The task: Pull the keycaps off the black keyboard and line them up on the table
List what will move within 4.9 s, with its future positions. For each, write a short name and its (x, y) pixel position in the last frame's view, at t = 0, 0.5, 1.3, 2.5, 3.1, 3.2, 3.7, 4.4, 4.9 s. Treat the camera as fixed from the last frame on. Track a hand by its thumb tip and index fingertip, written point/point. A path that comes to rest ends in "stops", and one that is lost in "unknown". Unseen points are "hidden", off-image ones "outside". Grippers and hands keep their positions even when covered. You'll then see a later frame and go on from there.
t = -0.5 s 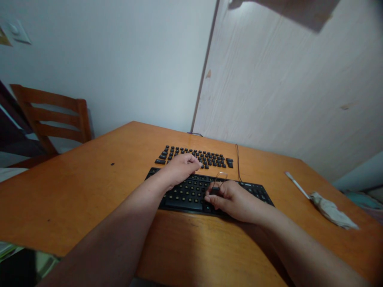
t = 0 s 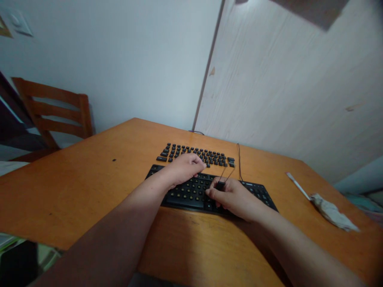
wire keycap puller with black handle: (220, 187) (219, 187) (226, 180) (220, 184) (228, 169) (225, 168) (219, 169) (218, 169) (232, 164)
small black keycap: hidden (210, 199) (212, 196) (209, 174) (220, 164) (218, 164) (212, 165) stops
left hand: (207, 166)/(204, 169) (209, 171)/(205, 173) (209, 174)/(207, 175) (209, 176)/(211, 168) (200, 154)/(198, 154) (198, 151)/(196, 152) (196, 149)/(194, 152) (197, 150)/(195, 153) (198, 151)/(196, 155)
right hand: (206, 192)/(211, 195) (208, 192)/(211, 195) (212, 186)/(217, 190) (211, 180)/(208, 172) (222, 166)/(220, 163) (220, 166)/(218, 164) (216, 168)/(213, 167) (215, 167)/(213, 167) (223, 162)/(220, 163)

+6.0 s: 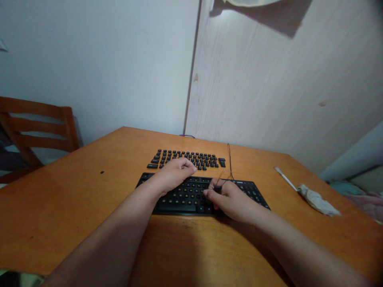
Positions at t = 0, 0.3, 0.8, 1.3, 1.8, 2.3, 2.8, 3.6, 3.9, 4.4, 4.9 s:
wire keycap puller with black handle: (217, 189) (214, 192) (221, 186) (227, 180) (224, 182) (216, 187) (224, 179) (215, 170) (215, 170) (226, 164) (247, 168)
small black keycap: hidden (207, 199) (210, 196) (210, 192) (206, 181) (202, 180) (211, 172) (209, 168) stops
left hand: (198, 169)/(195, 172) (197, 169)/(196, 172) (199, 176)/(197, 176) (200, 177)/(199, 176) (206, 186)/(207, 181) (202, 184)/(203, 174) (198, 169)/(196, 164) (190, 159)/(189, 161) stops
right hand: (205, 193)/(210, 199) (204, 194)/(207, 200) (210, 193)/(213, 198) (213, 180)/(218, 188) (211, 177)/(212, 187) (207, 186)/(205, 181) (215, 177)/(213, 172) (212, 170)/(211, 169) (211, 170)/(210, 169) (218, 162)/(216, 162) (234, 167)/(234, 169)

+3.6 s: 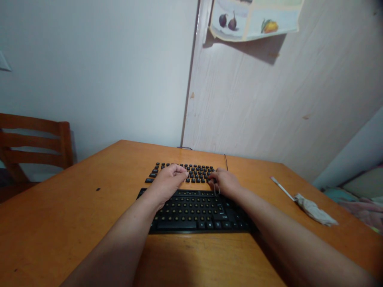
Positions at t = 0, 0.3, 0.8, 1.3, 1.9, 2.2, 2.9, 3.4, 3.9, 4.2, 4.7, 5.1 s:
wire keycap puller with black handle: (214, 183) (214, 182) (224, 177) (245, 180) (236, 188) (235, 194) (232, 204) (228, 205) (223, 201) (222, 200) (229, 204) (230, 204)
left hand: (190, 173)/(188, 174) (190, 174)/(189, 175) (190, 175)/(189, 176) (189, 174)/(188, 174) (191, 153)/(187, 155) (192, 168)/(190, 171) (202, 179)/(201, 183) (204, 183)/(203, 187) (211, 193)/(211, 194) (212, 196)/(211, 194) (210, 196)/(208, 193) (209, 201)/(207, 194)
right hand: (211, 182)/(210, 181) (210, 182)/(209, 181) (216, 174)/(215, 174) (233, 179)/(233, 182) (228, 198)/(227, 194) (224, 202)/(224, 200) (226, 215)/(223, 211) (223, 217)/(223, 215) (217, 210)/(219, 213) (217, 210)/(220, 211) (222, 216)/(221, 215) (223, 213)/(222, 215)

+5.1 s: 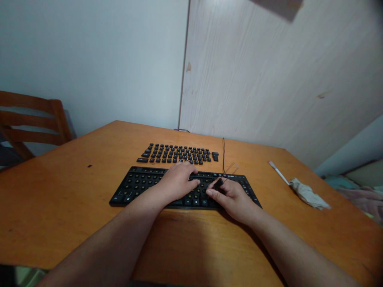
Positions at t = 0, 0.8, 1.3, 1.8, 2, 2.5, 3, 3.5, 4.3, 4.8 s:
wire keycap puller with black handle: (218, 184) (217, 187) (223, 178) (227, 176) (229, 174) (230, 174) (230, 174) (230, 174) (231, 175) (227, 182)
long black keycap: (204, 196) (204, 196) (205, 195) (205, 194) (205, 194) (207, 193) (205, 190) (205, 188) (212, 178) (209, 178)
left hand: (199, 181)/(197, 175) (197, 183)/(197, 176) (197, 183)/(197, 176) (198, 183)/(199, 175) (200, 178)/(201, 174) (205, 195)/(202, 185) (202, 192)/(201, 185) (201, 191)/(201, 184) (209, 182)/(210, 181) (209, 182)/(208, 178)
right hand: (209, 192)/(209, 194) (209, 194)/(208, 195) (214, 187)/(214, 193) (217, 181)/(216, 187) (218, 180)/(215, 183) (218, 179)/(216, 183) (218, 178)/(217, 184) (219, 178)/(216, 182) (218, 177)/(216, 182) (215, 180)/(210, 181)

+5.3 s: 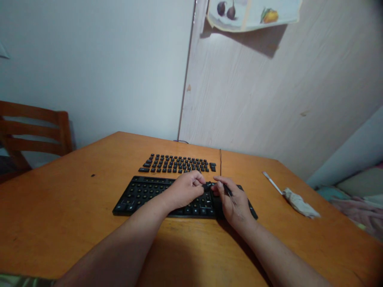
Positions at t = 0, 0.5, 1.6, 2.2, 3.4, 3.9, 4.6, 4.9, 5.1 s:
wire keycap puller with black handle: (227, 190) (220, 195) (217, 193) (218, 190) (221, 175) (216, 176) stops
long black keycap: (208, 187) (206, 187) (204, 190) (203, 187) (210, 171) (207, 173) stops
left hand: (202, 190)/(205, 186) (201, 188)/(203, 184) (194, 176)/(193, 177) (201, 190)/(204, 187) (192, 167)/(191, 169) (190, 164)/(189, 167) (191, 166)/(190, 168) stops
right hand: (218, 185)/(214, 180) (211, 194)/(208, 185) (211, 194)/(210, 188) (209, 191)/(208, 191) (217, 175)/(215, 172) (212, 176)/(211, 173) stops

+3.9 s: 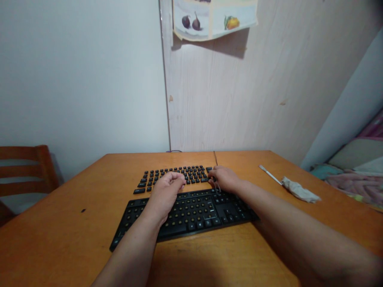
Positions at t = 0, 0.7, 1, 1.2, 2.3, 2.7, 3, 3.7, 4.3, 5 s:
wire keycap puller with black handle: (215, 181) (214, 182) (214, 181) (215, 181) (217, 188) (224, 178) (232, 169) (218, 177) (216, 175) (213, 186)
long black keycap: (205, 179) (205, 179) (205, 179) (205, 179) (199, 179) (211, 182) (211, 182) (211, 181) (203, 178) (196, 187)
left hand: (185, 177)/(185, 179) (186, 178)/(186, 180) (186, 179)/(187, 181) (188, 179)/(188, 181) (196, 181)/(195, 180) (191, 180)/(191, 182) (189, 180)/(189, 182) (190, 180)/(191, 183) stops
right hand: (211, 181)/(209, 179) (211, 182)/(209, 179) (211, 182)/(209, 179) (212, 181)/(209, 179) (206, 184)/(204, 184) (214, 175)/(211, 175) (222, 164)/(219, 163) (218, 183)/(212, 182) (205, 179)/(208, 184) (201, 190)/(205, 196)

